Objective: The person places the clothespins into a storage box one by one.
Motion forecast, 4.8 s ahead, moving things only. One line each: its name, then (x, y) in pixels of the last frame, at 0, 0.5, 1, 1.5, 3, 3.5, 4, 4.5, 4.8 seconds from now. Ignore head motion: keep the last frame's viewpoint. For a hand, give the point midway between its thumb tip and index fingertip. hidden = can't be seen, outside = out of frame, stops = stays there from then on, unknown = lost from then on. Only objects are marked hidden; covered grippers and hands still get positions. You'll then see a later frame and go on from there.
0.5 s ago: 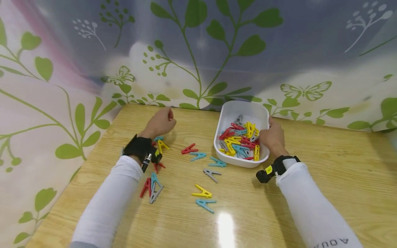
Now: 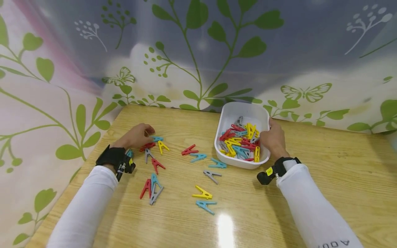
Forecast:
blue clothespin: (158, 139) (158, 139) (155, 137) (173, 125) hidden hidden hidden hidden hidden
red clothespin: (189, 150) (189, 150) (189, 150) (189, 150) (189, 150) (189, 150) (191, 143) (205, 123) (231, 116)
left hand: (157, 135) (155, 137) (155, 138) (173, 128) (198, 134) (196, 147) (194, 148) (208, 127) (234, 120)

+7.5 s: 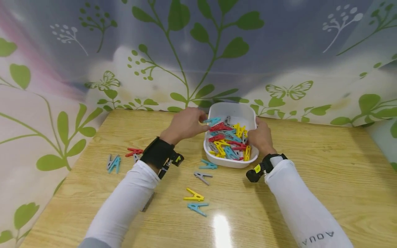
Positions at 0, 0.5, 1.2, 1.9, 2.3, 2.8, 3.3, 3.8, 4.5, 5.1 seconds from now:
blue clothespin: (209, 165) (209, 165) (209, 165) (209, 165) (208, 166) (209, 147) (231, 115) (229, 130) hidden hidden
left hand: (207, 125) (222, 115) (199, 145) (202, 162) (201, 163) (201, 148) (225, 117) (209, 127) (208, 176) (210, 178)

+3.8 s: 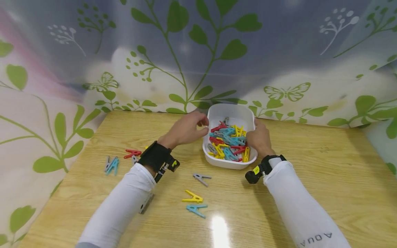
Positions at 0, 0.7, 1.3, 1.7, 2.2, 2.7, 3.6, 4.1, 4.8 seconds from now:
grey clothespin: (201, 178) (201, 178) (205, 176) (211, 168) (225, 121) hidden hidden hidden hidden
yellow clothespin: (194, 198) (194, 198) (194, 198) (194, 198) (194, 198) (194, 198) (194, 198) (196, 194) (221, 128)
left hand: (208, 128) (207, 177) (208, 179) (216, 171) (230, 127) (224, 118) (187, 192) (188, 190) (214, 132)

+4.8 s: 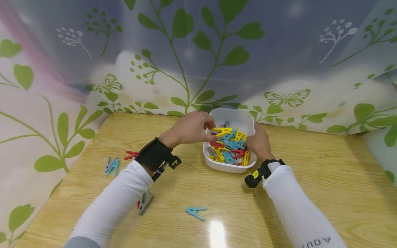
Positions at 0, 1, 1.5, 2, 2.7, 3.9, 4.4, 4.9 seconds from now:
blue clothespin: (195, 212) (195, 212) (195, 212) (202, 207) (221, 129) hidden hidden hidden
left hand: (214, 135) (204, 166) (200, 213) (204, 208) (227, 135) (174, 145) (155, 157) (162, 155)

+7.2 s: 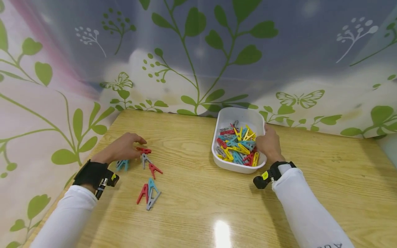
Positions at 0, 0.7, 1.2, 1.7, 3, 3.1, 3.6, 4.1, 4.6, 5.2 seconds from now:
red clothespin: (144, 151) (144, 150) (165, 129) (226, 121) hidden hidden hidden hidden hidden hidden
grey clothespin: (145, 161) (145, 161) (145, 161) (145, 161) (145, 161) (145, 161) (145, 161) (148, 161) (163, 143) (229, 116)
left hand: (148, 147) (145, 151) (163, 132) (220, 123) (169, 137) (161, 142) (153, 161) (153, 161) (168, 145) (230, 119)

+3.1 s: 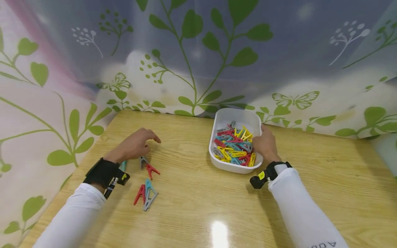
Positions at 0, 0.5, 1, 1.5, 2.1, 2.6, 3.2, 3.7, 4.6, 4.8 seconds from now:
grey clothespin: (143, 162) (143, 162) (145, 162) (160, 143) (226, 117) hidden hidden hidden hidden hidden
red clothespin: (152, 171) (152, 171) (152, 171) (152, 171) (152, 171) (152, 171) (152, 171) (152, 170) (186, 128) (213, 121)
left hand: (158, 143) (150, 162) (150, 162) (166, 146) (227, 120) (207, 125) (160, 165) (159, 172) (192, 134) (217, 126)

